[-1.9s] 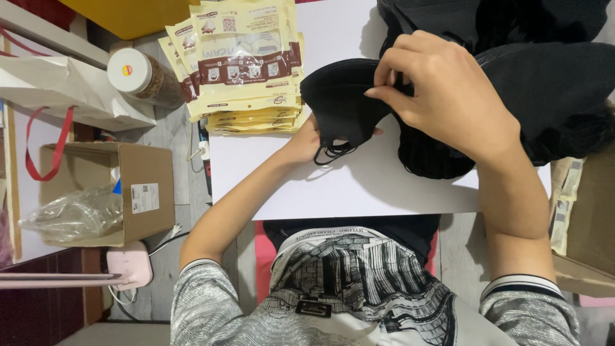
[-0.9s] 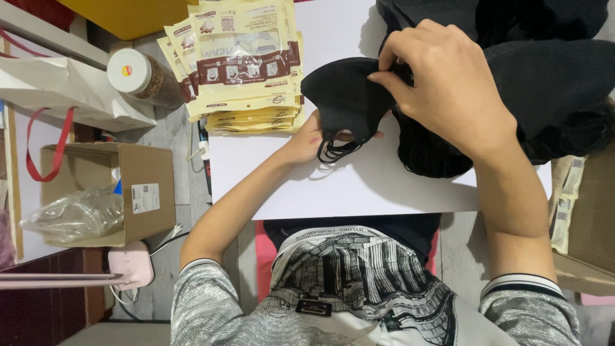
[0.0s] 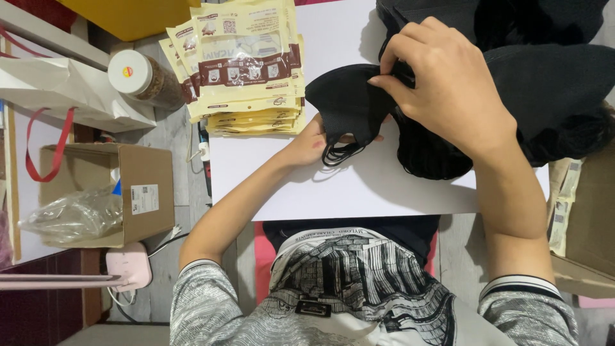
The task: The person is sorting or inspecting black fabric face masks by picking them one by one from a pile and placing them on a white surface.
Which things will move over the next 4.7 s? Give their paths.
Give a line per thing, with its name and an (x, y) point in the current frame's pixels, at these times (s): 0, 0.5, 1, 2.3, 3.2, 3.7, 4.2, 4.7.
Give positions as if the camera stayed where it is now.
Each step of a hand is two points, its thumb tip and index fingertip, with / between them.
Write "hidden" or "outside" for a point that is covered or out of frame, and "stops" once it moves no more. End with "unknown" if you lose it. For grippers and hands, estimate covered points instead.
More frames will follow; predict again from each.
stack of black face masks: (350, 102) (349, 102) (348, 121) (343, 119) (348, 107) (349, 101) stops
left hand: (343, 136)/(378, 105) (353, 128)/(374, 106) (327, 109)/(352, 85) (327, 93)/(349, 85) (355, 126)/(376, 112) stops
right hand: (375, 81)/(391, 73) (377, 84)/(384, 58) (369, 102)/(369, 78) (367, 111)/(383, 99) (378, 95)/(395, 83) (380, 87)/(396, 75) stops

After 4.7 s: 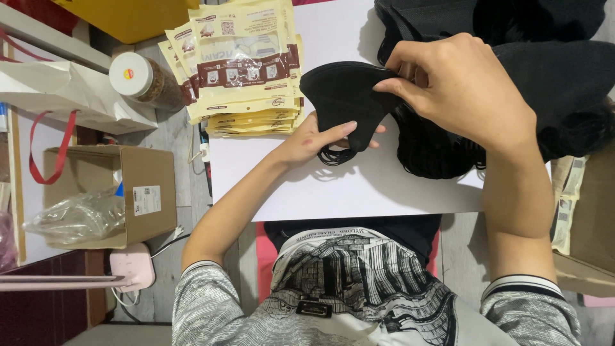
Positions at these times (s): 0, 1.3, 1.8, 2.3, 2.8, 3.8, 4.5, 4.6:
stack of black face masks: (347, 99) (347, 98) (347, 97) (347, 95) (348, 96) (345, 86) stops
left hand: (355, 125)/(376, 115) (355, 126)/(372, 121) (354, 120)/(375, 113) (354, 125)/(375, 109) (355, 125)/(376, 115) (350, 110)/(370, 100) stops
right hand: (378, 86)/(395, 75) (377, 86)/(394, 73) (377, 86)/(394, 73) (378, 83)/(395, 70) (379, 84)/(395, 71) (458, 54)/(473, 33) (491, 64)/(500, 31) (494, 61)/(502, 33)

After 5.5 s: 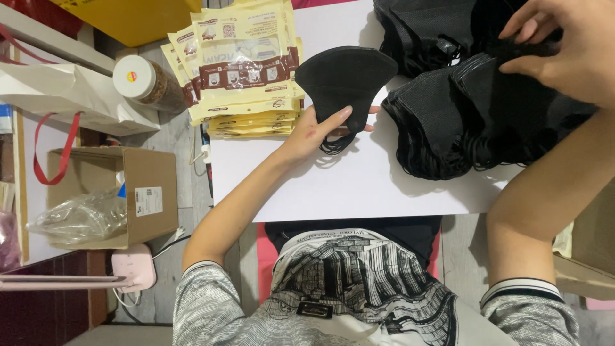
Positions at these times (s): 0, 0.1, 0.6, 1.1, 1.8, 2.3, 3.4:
right hand: (497, 67)/(505, 35) (497, 70)/(504, 35) (507, 68)/(516, 36) (506, 69)/(514, 41) (500, 68)/(514, 55) (505, 71)/(512, 51) (505, 70)/(521, 42)

